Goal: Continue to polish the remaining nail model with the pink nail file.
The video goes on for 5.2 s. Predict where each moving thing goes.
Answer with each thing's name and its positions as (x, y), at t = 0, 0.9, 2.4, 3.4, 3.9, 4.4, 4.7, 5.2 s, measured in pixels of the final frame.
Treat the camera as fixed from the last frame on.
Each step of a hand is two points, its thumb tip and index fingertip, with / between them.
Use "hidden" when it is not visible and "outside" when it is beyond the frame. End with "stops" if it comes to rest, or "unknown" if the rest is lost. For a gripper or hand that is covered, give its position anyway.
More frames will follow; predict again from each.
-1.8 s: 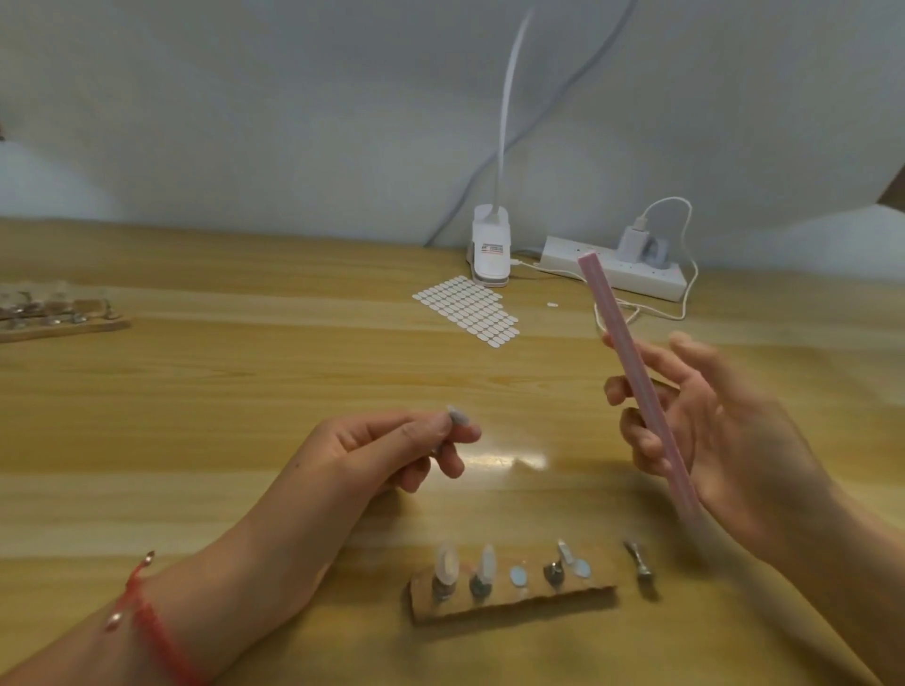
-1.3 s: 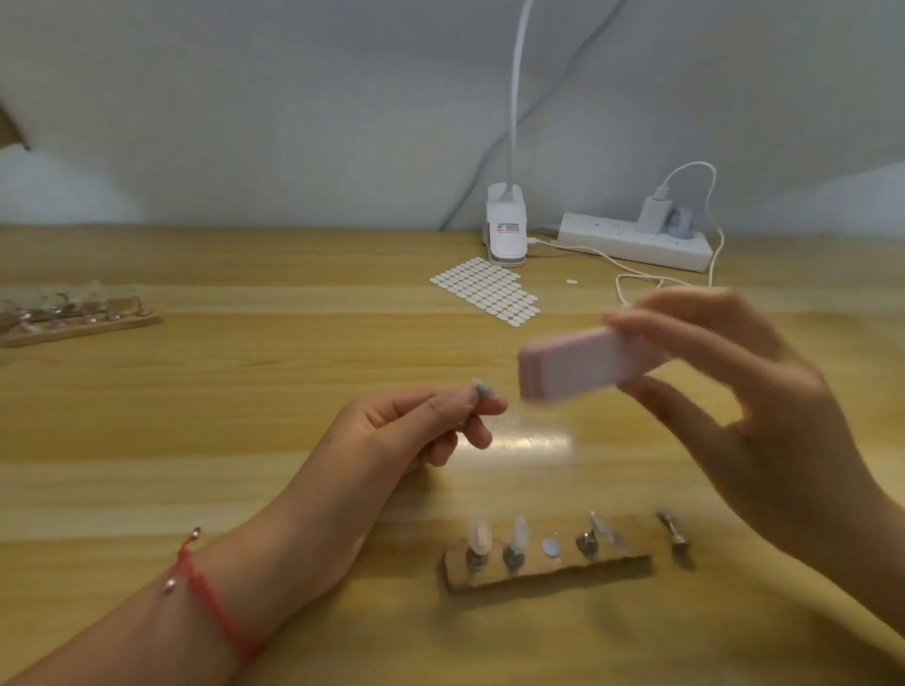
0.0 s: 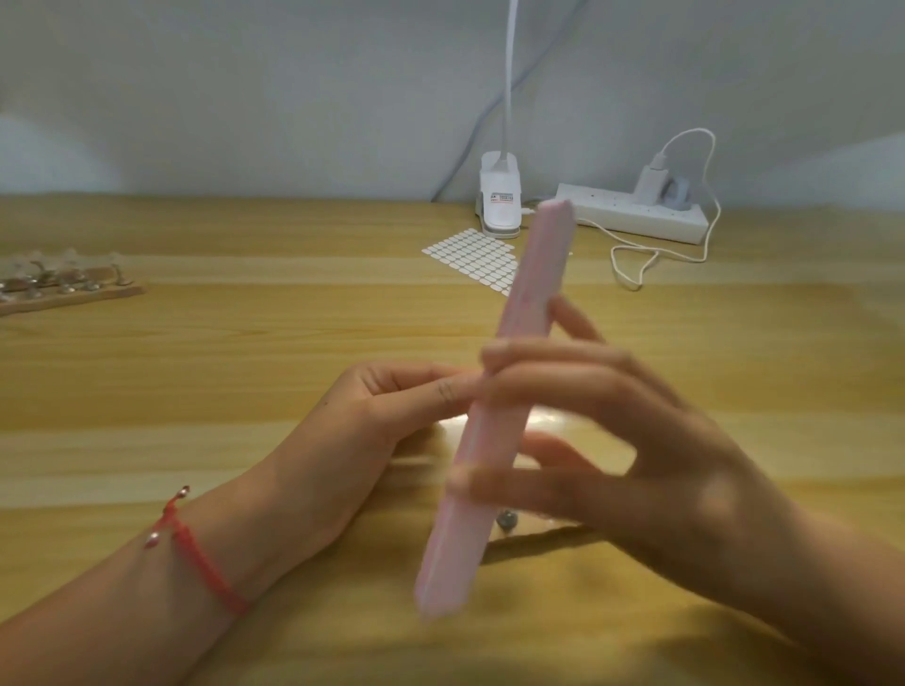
pink nail file: (498, 407) (478, 428) (713, 219) (530, 383) (583, 303) (554, 325) (561, 317) (489, 409)
left hand: (503, 394)/(521, 407) (522, 408)/(525, 395) (488, 378)/(514, 382) (507, 406)/(511, 377) (486, 383)/(513, 366) (491, 391)/(519, 383) (493, 393)/(516, 392) (485, 394)/(512, 396)
right hand: (506, 424)/(463, 394) (500, 446)/(452, 441) (707, 241)/(711, 194) (543, 392)/(504, 372) (592, 321)/(560, 284) (570, 340)/(533, 314) (576, 334)/(541, 302) (523, 400)/(471, 391)

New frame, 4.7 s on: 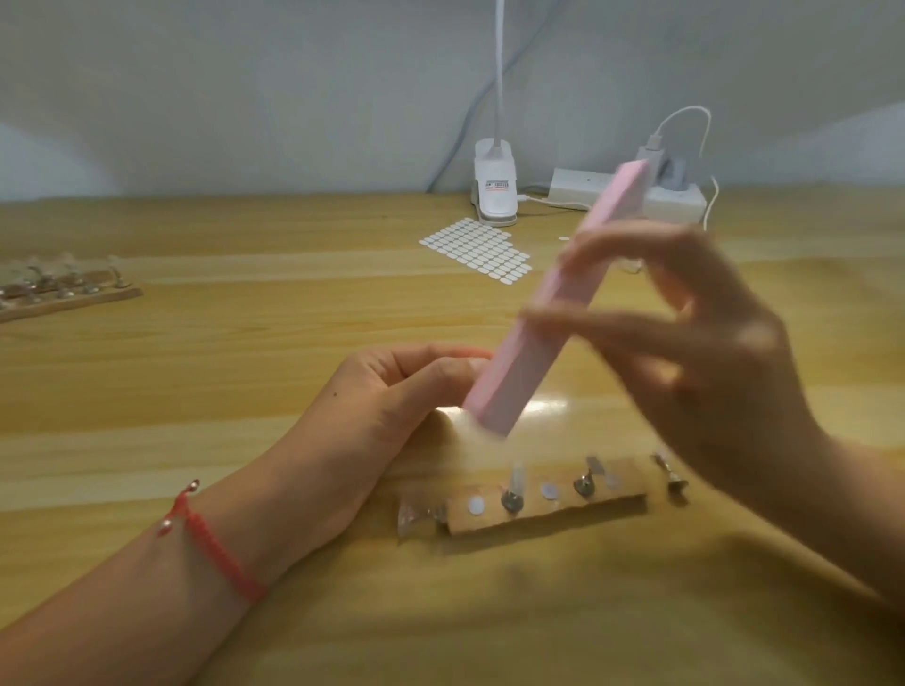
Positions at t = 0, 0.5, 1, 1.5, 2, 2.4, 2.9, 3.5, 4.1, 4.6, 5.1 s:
pink nail file: (560, 300) (491, 394) (539, 330) (580, 283) (493, 391) (543, 320) (479, 412) (479, 416) (486, 409) (559, 313) (669, 249)
metal stand with nail tip: hidden hidden (491, 355) (491, 348) hidden hidden hidden (476, 356) hidden hidden (472, 348)
left hand: (494, 377)/(517, 376) (486, 379)/(512, 380) (476, 371)/(506, 366) (481, 360)/(509, 363) (484, 366)/(512, 361) (506, 382)/(530, 357) (485, 352)/(525, 348) (473, 349)/(522, 356) (478, 350)/(520, 363) (509, 370)/(524, 361) (473, 344)/(486, 337)
right hand: (575, 317)/(539, 285) (525, 384)/(472, 377) (561, 330)/(518, 308) (586, 305)/(557, 262) (520, 386)/(471, 377) (568, 322)/(542, 277) (515, 391)/(463, 380) (511, 401)/(463, 384) (517, 397)/(476, 377) (570, 325)/(562, 270) (670, 277)/(675, 222)

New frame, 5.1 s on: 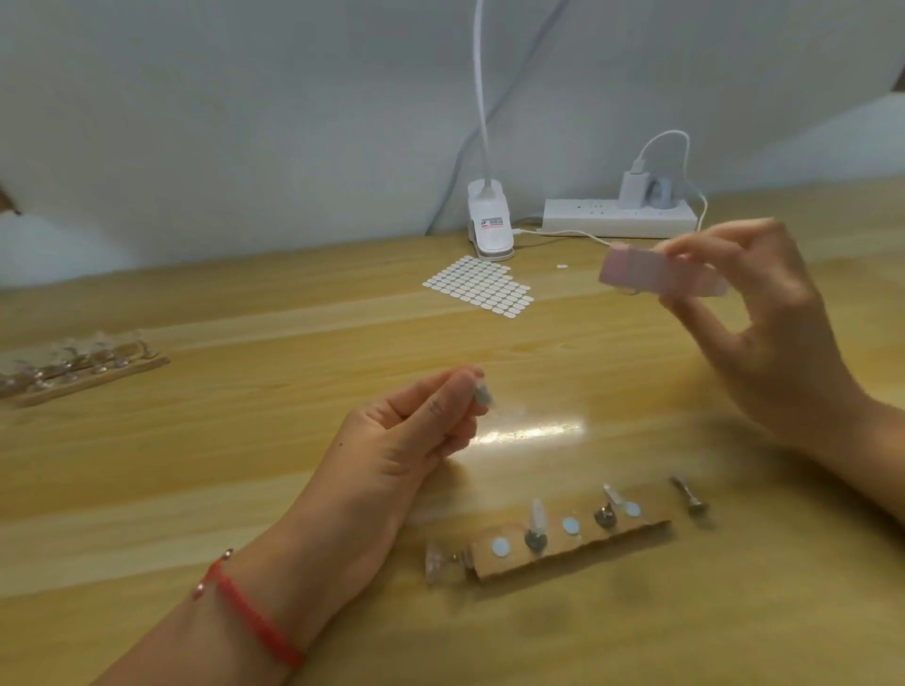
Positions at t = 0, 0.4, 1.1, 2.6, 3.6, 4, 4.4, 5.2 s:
pink nail file: (662, 273) (659, 270) (639, 287) (633, 297) (657, 269) (607, 323) (619, 310) (622, 310)
metal stand with nail tip: (481, 395) (472, 383) (583, 493) (575, 519) stops
metal stand with small nail tip: (689, 495) (689, 495) (689, 495) (689, 495) (480, 334) (501, 393) (636, 457) (640, 510)
left hand: (480, 397)/(493, 382) (488, 421)/(490, 377) (627, 514)/(599, 483) (579, 563)/(552, 457) (515, 353)/(508, 365) (515, 409)/(517, 381) (682, 464)/(665, 443) (670, 510)/(623, 490)
right hand: (666, 300)/(664, 248) (664, 297)/(664, 254) (644, 318)/(642, 268) (637, 327)/(630, 276) (663, 293)/(664, 247) (627, 335)/(606, 289) stops

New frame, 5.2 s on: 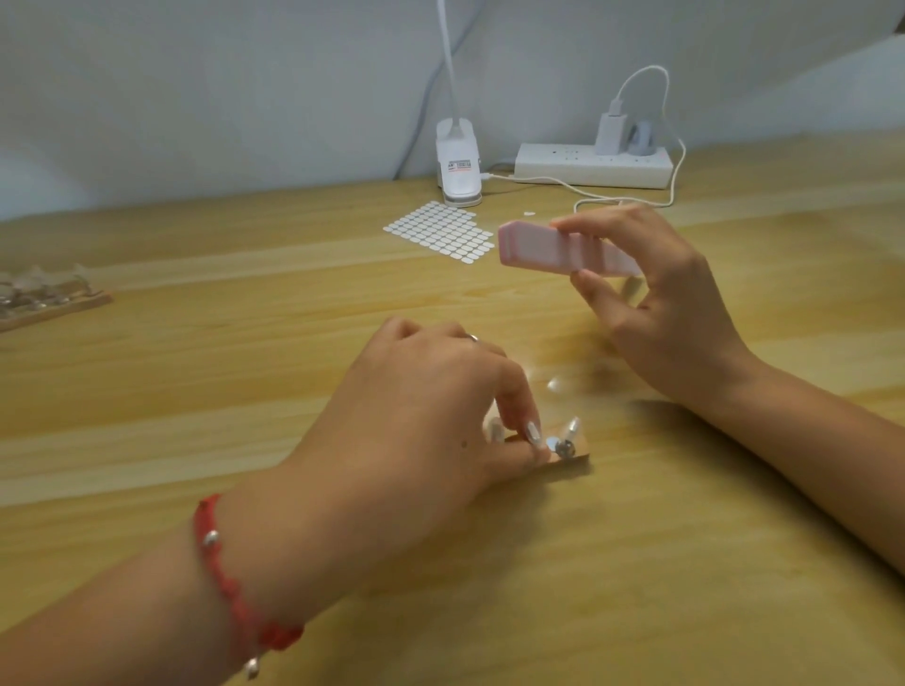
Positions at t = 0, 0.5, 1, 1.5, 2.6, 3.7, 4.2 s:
pink nail file: (568, 250) (557, 250) (458, 334) (438, 358) (463, 306) (507, 280) (487, 271)
metal stand with nail tip: (534, 438) (430, 315) hidden hidden hidden (435, 334) hidden
left hand: (579, 441)/(539, 422) (470, 340)/(452, 320) (441, 348)/(449, 331) (412, 356)/(431, 289) (425, 334)/(440, 307) (441, 362)/(449, 354) (414, 348)/(452, 357)
right hand: (575, 276)/(556, 228) (571, 276)/(551, 215) (513, 325)/(440, 287) (495, 348)/(408, 325) (499, 311)/(437, 267) (519, 307)/(467, 299) (489, 295)/(440, 285)

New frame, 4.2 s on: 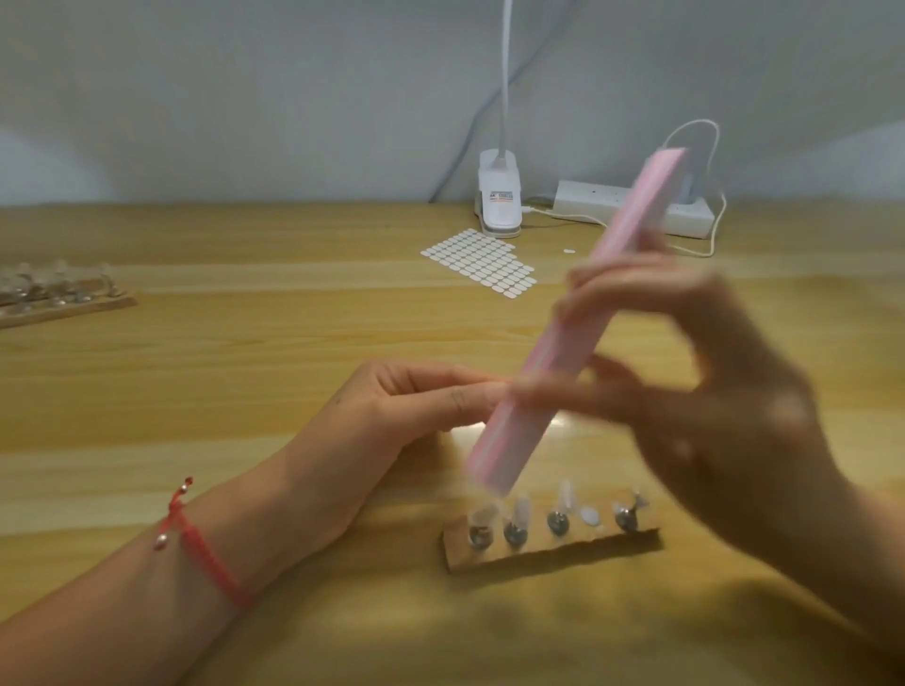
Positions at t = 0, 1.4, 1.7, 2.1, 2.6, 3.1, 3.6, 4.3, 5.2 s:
pink nail file: (577, 322) (542, 358) (527, 372) (600, 295) (576, 343) (572, 333) (622, 276) (626, 404) (626, 404)
metal stand with nail tip: hidden hidden hidden (507, 372) (503, 364) (514, 374) (498, 363) (476, 349) (477, 347)
bronze metal nail stand: (479, 535) (479, 535) (479, 535) (479, 535) (479, 535) (479, 535) (479, 535) (479, 535) (483, 501)
left hand: (500, 401)/(531, 410) (499, 399)/(528, 409) (500, 389)/(518, 407) (497, 393)/(524, 406) (517, 404)/(523, 369) (521, 408)/(529, 377) (505, 388)/(530, 365) (479, 356)/(507, 341) (476, 355)/(496, 345)
right hand: (572, 346)/(528, 333) (569, 355)/(512, 347) (530, 388)/(487, 366) (610, 304)/(567, 275) (591, 351)/(532, 317) (560, 368)/(502, 365) (618, 299)/(577, 268) (627, 324)/(601, 267) (476, 514)/(458, 495)

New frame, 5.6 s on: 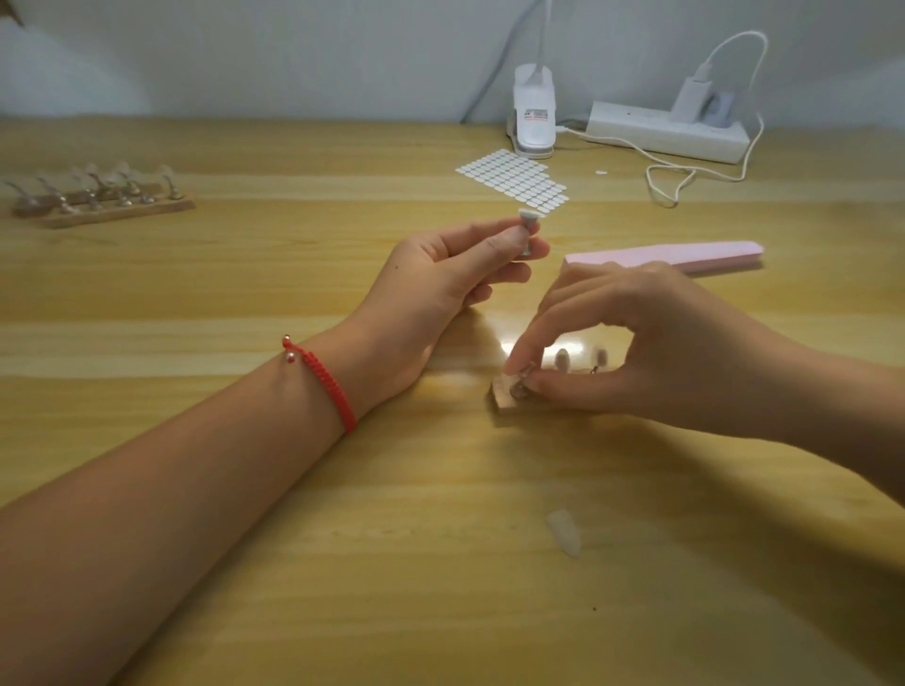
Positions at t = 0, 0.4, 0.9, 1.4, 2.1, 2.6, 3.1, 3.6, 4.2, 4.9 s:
metal stand with nail tip: (527, 232) (528, 233) (527, 234) (529, 233) (530, 233) (530, 233) (529, 233) (530, 233) (478, 199) (427, 184)
large translucent nail tip: (564, 532) (564, 532) (551, 474) (540, 357) (524, 374) (518, 369) (516, 370) (513, 376) hidden hidden
left hand: (524, 239)/(543, 231) (522, 237)/(542, 232) (525, 239)/(543, 232) (522, 241)/(543, 230) (525, 242)/(543, 232) (526, 242)/(545, 234) (527, 241)/(547, 232) (525, 242)/(545, 235) (483, 205)/(496, 195) (437, 190)/(439, 175)

